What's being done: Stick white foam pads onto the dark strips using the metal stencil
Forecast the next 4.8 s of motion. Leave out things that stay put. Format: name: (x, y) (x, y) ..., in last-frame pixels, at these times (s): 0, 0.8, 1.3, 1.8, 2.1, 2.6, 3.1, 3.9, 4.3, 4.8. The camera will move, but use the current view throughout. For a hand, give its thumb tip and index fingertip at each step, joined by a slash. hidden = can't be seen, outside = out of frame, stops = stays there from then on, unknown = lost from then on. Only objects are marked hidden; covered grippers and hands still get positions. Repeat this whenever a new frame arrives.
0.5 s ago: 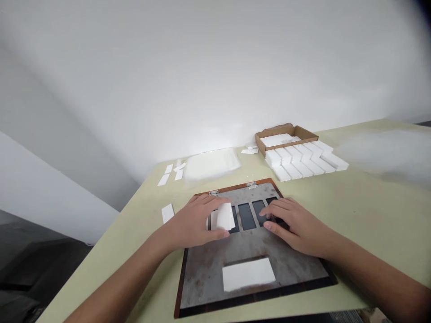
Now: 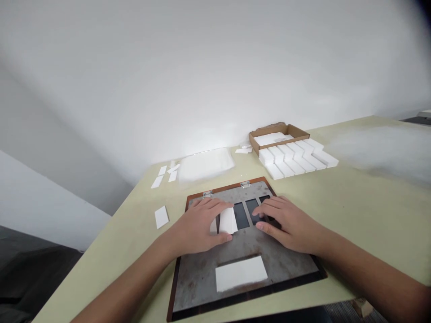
white foam pad: (228, 221) (238, 215) (253, 215) stops
white foam pad: (213, 225) (226, 219) hidden hidden hidden hidden hidden hidden (226, 224) (227, 222)
left hand: (233, 238)/(234, 208) (246, 233)/(245, 203) (258, 234)/(256, 196) (248, 226)/(258, 200) (249, 224)/(259, 198) (248, 222)/(251, 212) (251, 223)/(252, 216) (248, 223)/(252, 205) (234, 232)/(236, 206) (240, 230)/(240, 203)
right hand: (259, 225)/(256, 220) (263, 209)/(260, 210) (268, 185)/(264, 183) (258, 184)/(255, 182) (258, 185)/(254, 183) (257, 188)/(253, 187) (256, 187)/(254, 193) (258, 197)/(252, 198) (248, 221)/(239, 196) (247, 235)/(237, 205)

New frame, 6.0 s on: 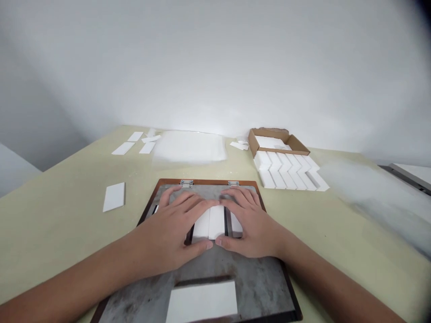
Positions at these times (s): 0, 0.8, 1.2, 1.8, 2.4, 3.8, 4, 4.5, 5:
white foam pad: (201, 224) (201, 223) (200, 222) (190, 226) stops
left hand: (208, 237)/(220, 207) (207, 238)/(215, 208) (209, 239)/(215, 210) (207, 241)/(218, 238) (214, 242)/(221, 228) (159, 269)/(185, 245) (162, 271)/(186, 247) (160, 276)/(185, 240) (161, 270)/(182, 230)
right hand: (216, 244)/(216, 208) (222, 241)/(219, 208) (221, 240)/(218, 206) (221, 242)/(216, 206) (238, 210)/(229, 207) (197, 226)/(194, 205) (195, 226)/(192, 206) (201, 225)/(196, 208) (205, 221)/(202, 206)

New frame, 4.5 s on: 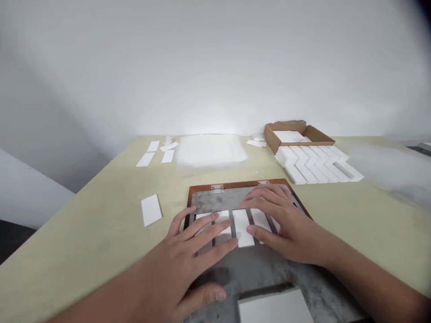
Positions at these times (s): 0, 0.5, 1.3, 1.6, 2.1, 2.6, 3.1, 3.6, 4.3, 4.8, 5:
white foam pad: (204, 231) (204, 231) (204, 231) (204, 231) (204, 231) (223, 234) stops
left hand: (220, 285)/(236, 246) (221, 280)/(231, 235) (219, 275)/(229, 240) (219, 276)/(229, 240) (222, 279)/(231, 232) (224, 285)/(228, 227) (224, 283)/(228, 227) (221, 280)/(227, 236) (224, 284)/(230, 239) (206, 259)/(221, 222) (205, 256)/(216, 228)
right hand: (250, 229)/(241, 212) (254, 225)/(246, 209) (254, 225)/(246, 213) (255, 225)/(247, 213) (254, 234)/(243, 216) (230, 242)/(222, 224) (233, 241)/(223, 222) (232, 240)/(223, 221) (230, 239)/(219, 223) (233, 224)/(222, 208) (233, 223)/(223, 207)

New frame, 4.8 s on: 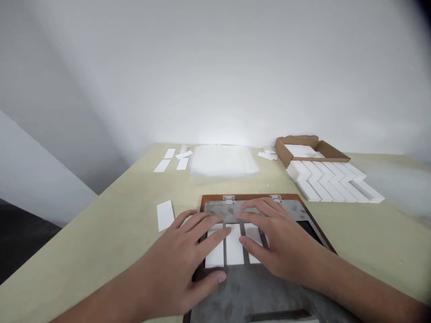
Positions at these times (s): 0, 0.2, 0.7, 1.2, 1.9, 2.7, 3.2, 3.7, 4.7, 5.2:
hinged slotted metal stencil: (268, 273) (268, 273) (268, 273) (268, 273) (268, 273) (268, 273) (271, 266) (293, 263) (255, 153) (250, 153)
left hand: (218, 270)/(234, 233) (217, 267)/(229, 239) (215, 261)/(228, 240) (213, 258)/(227, 235) (214, 255)/(226, 239) (213, 252)/(225, 238) outside outside/(306, 313) (257, 143)/(259, 126) unknown
right hand: (246, 236)/(235, 218) (246, 235)/(236, 217) (245, 237)/(235, 219) (246, 237)/(236, 220) (244, 238)/(235, 220) (243, 242)/(233, 226) (324, 209)/(312, 208) (370, 194)/(354, 193) (310, 206)/(305, 194) (220, 263)/(216, 217)

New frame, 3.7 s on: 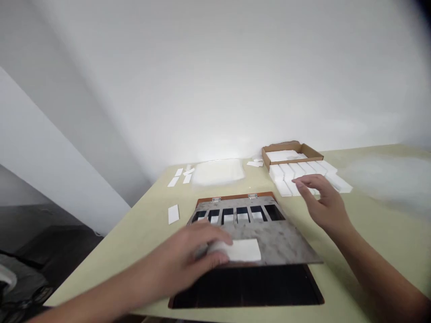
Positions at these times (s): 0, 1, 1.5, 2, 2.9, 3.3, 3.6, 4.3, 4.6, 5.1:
hinged slotted metal stencil: (241, 233) (227, 166) stops
left hand: (225, 254)/(229, 249) (215, 160)/(219, 149) unknown
right hand: (299, 184)/(295, 186) (262, 198)/(262, 190) (201, 239)/(201, 211) (203, 242)/(198, 213) (202, 243)/(200, 221) stops

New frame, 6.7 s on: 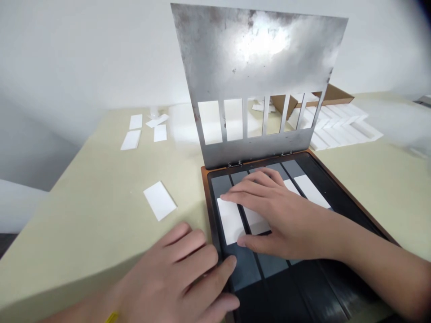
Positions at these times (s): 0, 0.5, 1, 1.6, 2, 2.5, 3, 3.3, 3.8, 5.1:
left hand: (235, 289)/(235, 263) (235, 295)/(235, 263) (236, 295)/(234, 263) (236, 293)/(235, 262) (236, 293)/(236, 263) (233, 296)/(234, 267) (241, 321)/(246, 275) (237, 303)/(242, 254) unknown
right hand: (241, 238)/(224, 202) (240, 239)/(226, 206) (241, 238)/(226, 207) (242, 238)/(225, 207) (241, 238)/(225, 208) (241, 238)/(226, 208) (242, 221)/(226, 211) (243, 289)/(225, 207) (238, 261)/(226, 209) (238, 240)/(228, 211)

